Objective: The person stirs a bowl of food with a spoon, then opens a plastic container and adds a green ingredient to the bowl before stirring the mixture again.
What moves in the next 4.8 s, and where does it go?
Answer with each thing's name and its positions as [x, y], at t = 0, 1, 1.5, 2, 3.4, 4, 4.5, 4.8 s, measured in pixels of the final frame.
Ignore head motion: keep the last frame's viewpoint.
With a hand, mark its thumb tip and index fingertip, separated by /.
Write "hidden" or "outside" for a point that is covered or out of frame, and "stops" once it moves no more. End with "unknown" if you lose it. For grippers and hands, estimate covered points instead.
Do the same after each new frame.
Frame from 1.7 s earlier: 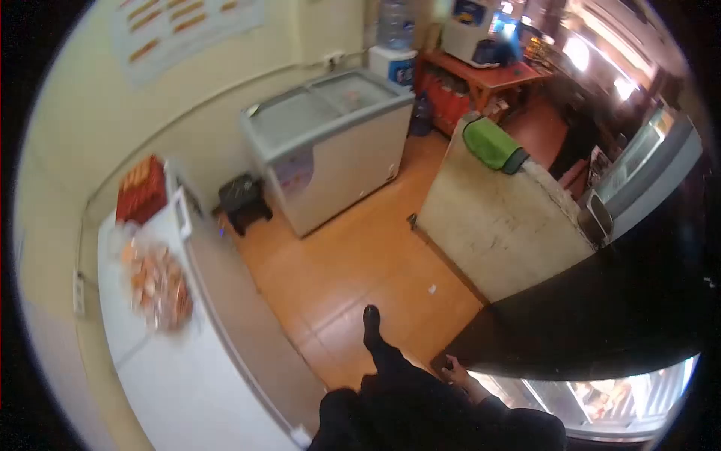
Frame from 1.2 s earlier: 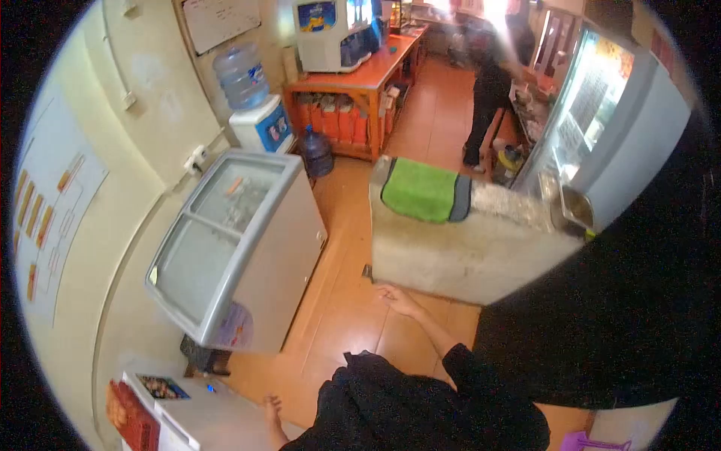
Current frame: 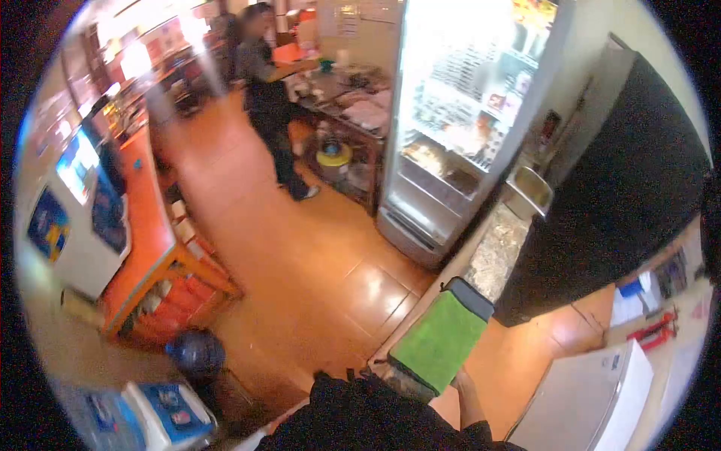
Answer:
white plastic rice spoon: hidden [318, 93] [318, 93] [318, 93] [315, 77] [307, 89] [308, 93] [307, 86]
round metal bowl of food: [319, 95] [319, 95] [319, 95] [319, 95] [310, 105] stops
left hand: [292, 413]/[292, 415] [270, 236]/[272, 238] [235, 249]/[234, 256] [268, 144]/[271, 148] [302, 88]/[302, 90] [300, 96]/[302, 99] [299, 100]/[293, 93] [298, 96]/[292, 94]
right hand: [448, 356]/[441, 357] [353, 274]/[351, 281] [330, 208]/[330, 214] [312, 111]/[312, 115] [319, 75]/[321, 75] [315, 89]/[311, 85] [309, 91]/[312, 90] [308, 83]/[310, 82]

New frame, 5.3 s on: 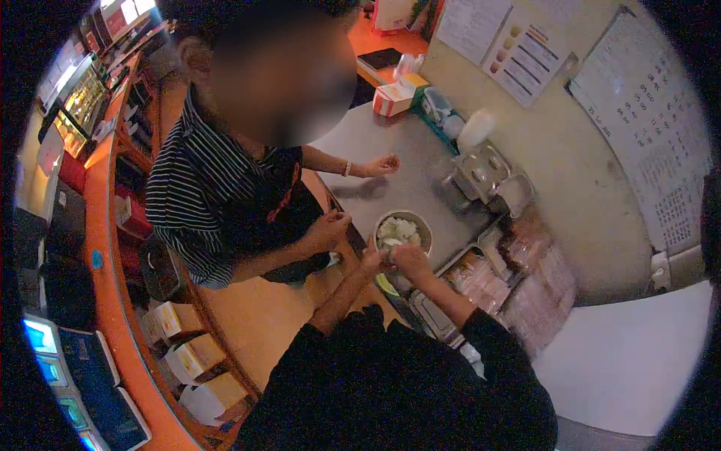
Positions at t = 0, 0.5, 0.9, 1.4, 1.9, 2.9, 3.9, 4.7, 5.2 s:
white plastic rice spoon: [390, 249] [411, 237] [400, 257] [402, 249] [414, 234] [413, 233] [401, 234] [413, 235] [403, 235]
left hand: [387, 257]/[384, 231] [381, 246]/[383, 228] [378, 239]/[380, 223] [382, 250]/[379, 227] [383, 247]/[378, 229] [389, 257]/[374, 234] [382, 255]/[369, 232] [394, 253]/[378, 233] [381, 243]/[388, 229]
right hand: [400, 255]/[401, 252] [421, 237]/[421, 228] [421, 275]/[409, 255] [413, 250]/[420, 247] [421, 239]/[423, 235] [417, 238]/[419, 230] [400, 239]/[404, 236] [413, 235]/[417, 233] [414, 242]/[408, 223]

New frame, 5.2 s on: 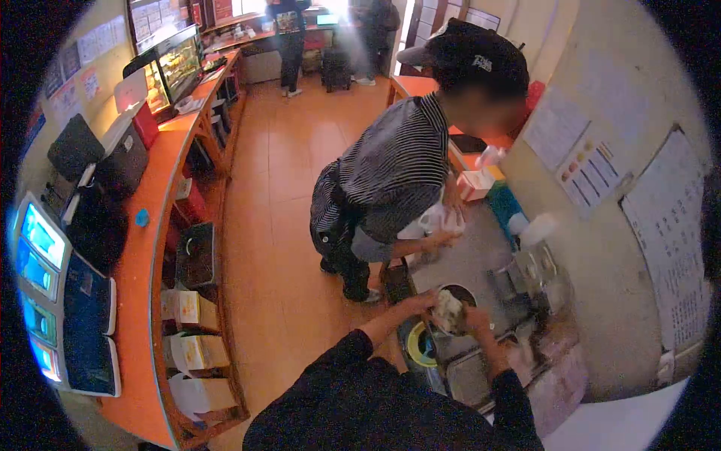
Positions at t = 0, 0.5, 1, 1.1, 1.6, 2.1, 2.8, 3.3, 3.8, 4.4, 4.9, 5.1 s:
white plastic rice spoon: [457, 310] [466, 306] [451, 305] [454, 305] [457, 302] [463, 311] [457, 307] [450, 307] [451, 308] [471, 310] stops
left hand: [438, 312]/[447, 302] [436, 307]/[435, 296] [439, 314]/[436, 298] [438, 314]/[435, 298] [437, 296]/[448, 281] [429, 298]/[436, 285] [432, 309]/[432, 290] [431, 311]/[433, 293] [431, 313]/[431, 299] [431, 317]/[432, 310] [432, 317]/[433, 309] [432, 315]/[428, 299]
right hand: [466, 319]/[465, 301] [471, 316]/[473, 312] [454, 310]/[456, 308] [461, 306]/[462, 304] [461, 309]/[457, 295] [474, 325]/[471, 309] [462, 307]/[467, 304] [452, 309]/[455, 307] [458, 315]/[459, 299] [477, 319]/[480, 315] [480, 309]/[484, 308] [478, 308]/[483, 307]

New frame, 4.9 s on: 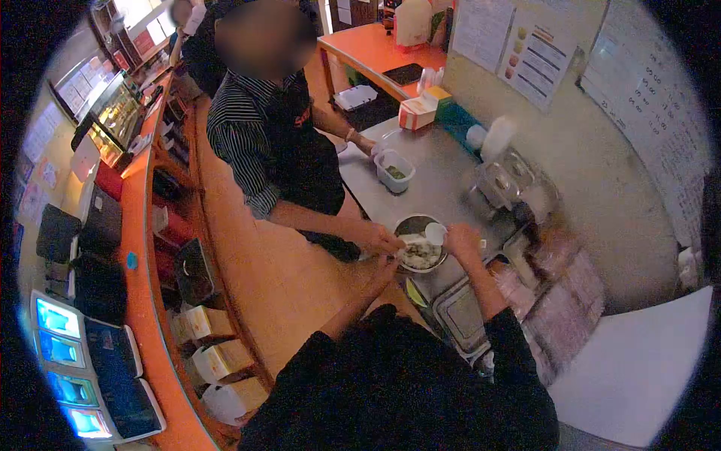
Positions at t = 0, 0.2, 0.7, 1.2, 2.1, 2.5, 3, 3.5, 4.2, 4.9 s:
white plastic rice spoon: [437, 235] [437, 234] [425, 244] [426, 242] [433, 241] [418, 246] [425, 233] [419, 242] [425, 234] [433, 222]
left hand: [400, 257]/[400, 248] [398, 256]/[390, 239] [407, 256]/[398, 237] [411, 257]/[400, 236] [411, 260]/[399, 239] [407, 259]/[395, 234] [408, 257]/[397, 238] [411, 256]/[397, 235] [405, 247]/[402, 226] [404, 245]/[395, 226]
right hand: [446, 236]/[452, 234] [443, 236]/[451, 233] [423, 241]/[429, 238] [432, 245]/[436, 240] [438, 242]/[434, 229] [429, 260]/[421, 241] [432, 242]/[435, 230] [423, 243]/[428, 240] [431, 237]/[424, 223] [443, 236]/[447, 231]

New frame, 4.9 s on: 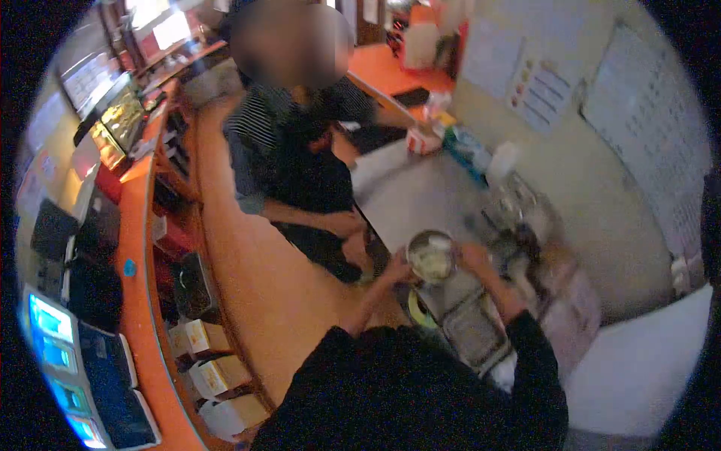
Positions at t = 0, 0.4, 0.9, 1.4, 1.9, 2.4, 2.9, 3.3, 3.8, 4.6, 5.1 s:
white plastic rice spoon: [443, 244] [437, 260] [440, 249] [441, 262] [444, 240] [433, 260] [447, 257] [435, 267] [435, 261] [440, 252] [426, 260]
left hand: [414, 265]/[405, 247] [419, 268]/[409, 250] [422, 266]/[417, 254] [425, 265]/[415, 251] [415, 266]/[406, 245] [409, 257]/[411, 241] [411, 268]/[407, 251] [419, 277]/[409, 255] [421, 275]/[410, 253] [412, 259]/[412, 241] [408, 248]/[410, 235]
right hand: [453, 257]/[456, 252] [441, 262]/[446, 251] [448, 251]/[451, 245] [438, 266]/[444, 252] [448, 242]/[450, 236] [446, 262]/[428, 252] [456, 261]/[453, 251] [439, 269]/[448, 263] [438, 262]/[445, 256] [445, 251]/[447, 245] [444, 267]/[429, 253]

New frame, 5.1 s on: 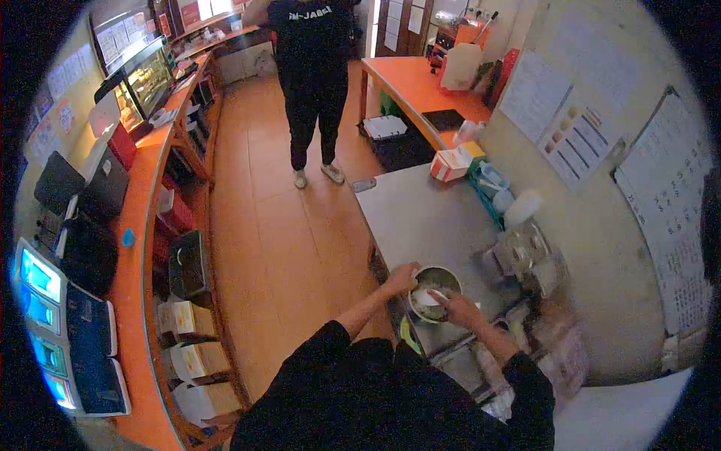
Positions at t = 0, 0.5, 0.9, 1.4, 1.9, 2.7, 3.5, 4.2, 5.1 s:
white plastic rice spoon: [429, 298] [439, 302] [437, 286] [425, 291] [440, 282] [444, 293] [429, 304] [445, 290] [435, 298]
left hand: [413, 281]/[418, 268] [416, 301]/[412, 281] [416, 300]/[415, 280] [419, 304]/[415, 286] [415, 291]/[418, 274] [415, 296]/[417, 275] [419, 303]/[416, 282] [435, 316]/[426, 300] [419, 297]/[420, 278]
right hand: [445, 307]/[433, 291] [447, 297]/[452, 296] [439, 287]/[442, 285] [431, 295]/[432, 293] [443, 285]/[443, 281] [454, 297]/[459, 293] [433, 306]/[439, 304] [448, 293]/[450, 283] [437, 298]/[441, 293]

